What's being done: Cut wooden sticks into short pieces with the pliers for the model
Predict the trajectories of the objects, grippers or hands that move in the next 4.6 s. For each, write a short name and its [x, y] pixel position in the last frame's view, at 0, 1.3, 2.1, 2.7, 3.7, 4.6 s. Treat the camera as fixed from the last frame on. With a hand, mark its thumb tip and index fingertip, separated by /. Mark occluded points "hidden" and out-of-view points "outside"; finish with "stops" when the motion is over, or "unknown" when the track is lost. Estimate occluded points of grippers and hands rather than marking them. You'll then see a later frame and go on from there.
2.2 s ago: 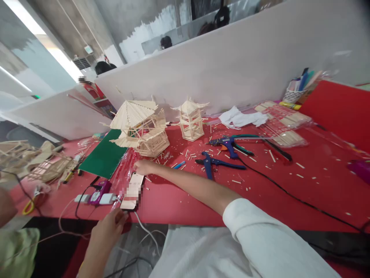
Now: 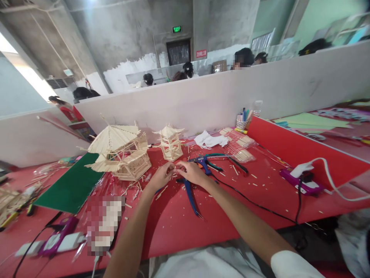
short thin wooden stick: [174, 168] [171, 167] [174, 170] [176, 169] [173, 175] [174, 176]
left hand: [175, 170]/[175, 171] [166, 166]/[165, 170] [169, 174]/[171, 175] [172, 176]/[173, 176] [161, 175]/[165, 175] [161, 182]/[165, 183]
right hand: [177, 171]/[175, 167] [179, 168]/[176, 169] [180, 171]/[178, 173] [183, 167]/[180, 171] [176, 175]/[176, 177] [178, 175]/[175, 177]

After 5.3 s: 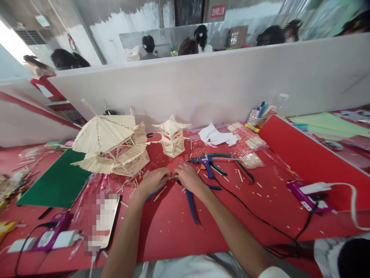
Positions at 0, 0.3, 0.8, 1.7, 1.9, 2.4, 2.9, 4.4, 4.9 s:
left hand: [168, 178]/[170, 178] [170, 178]/[172, 178] [183, 188]/[184, 188] [162, 172]/[166, 173] [167, 174]/[171, 172] [178, 171]/[177, 171] [178, 172]/[178, 173] [182, 177]/[181, 168] [178, 177]/[181, 171]
right hand: [176, 177]/[176, 176] [183, 185]/[180, 177] [193, 182]/[190, 177] [190, 188]/[190, 190] [187, 186]/[186, 187] [181, 174]/[179, 173] [178, 174]/[179, 171] [180, 173]/[182, 166] [178, 174]/[180, 168]

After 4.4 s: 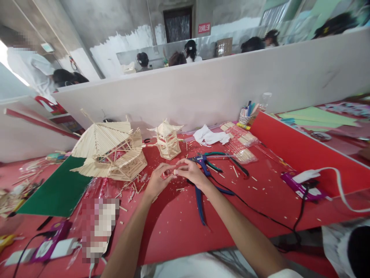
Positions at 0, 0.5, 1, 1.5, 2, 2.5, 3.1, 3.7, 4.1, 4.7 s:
left hand: [177, 176]/[176, 168] [174, 176]/[176, 170] [169, 177]/[175, 176] [168, 178]/[172, 179] [170, 178]/[173, 179] [165, 172]/[167, 173] [167, 173]/[169, 173] [172, 171]/[172, 171] [170, 170]/[171, 170] [173, 175]/[174, 166]
right hand: [174, 172]/[177, 166] [173, 173]/[176, 168] [178, 176]/[175, 177] [178, 176]/[174, 177] [178, 178]/[174, 179] [176, 177]/[174, 179] [177, 173]/[172, 172] [172, 173]/[170, 170] [171, 174]/[170, 168] [172, 172]/[173, 165]

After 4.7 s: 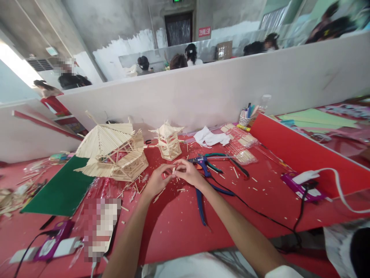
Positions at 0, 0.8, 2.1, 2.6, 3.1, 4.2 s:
short thin wooden stick: hidden hidden [161, 173] [160, 173] [163, 167] [172, 168]
left hand: [174, 176]/[175, 166] [173, 176]/[177, 168] [161, 175]/[163, 173] [160, 174]/[161, 176] [160, 168]/[164, 168] [172, 172]/[172, 162]

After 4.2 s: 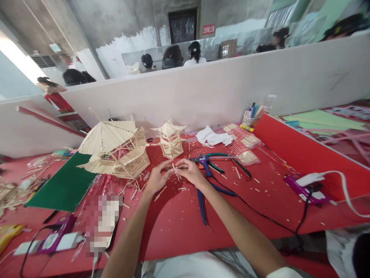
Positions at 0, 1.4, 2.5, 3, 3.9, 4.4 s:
short thin wooden stick: [173, 167] [175, 166] [171, 172] [171, 174] [169, 171] [166, 167]
left hand: [174, 170]/[174, 161] [176, 171]/[174, 163] [172, 176]/[171, 177] [171, 178]/[173, 177] [169, 174]/[170, 169] [167, 167]/[166, 168]
right hand: [174, 170]/[177, 167] [175, 168]/[177, 165] [177, 175]/[174, 175] [178, 175]/[175, 174] [176, 177]/[172, 171] [192, 176]/[200, 173]

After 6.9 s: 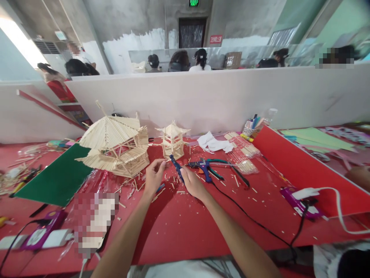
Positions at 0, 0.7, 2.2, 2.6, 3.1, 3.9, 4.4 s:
left hand: [166, 162]/[167, 162] [168, 164]/[169, 163] [168, 166]/[171, 168] stops

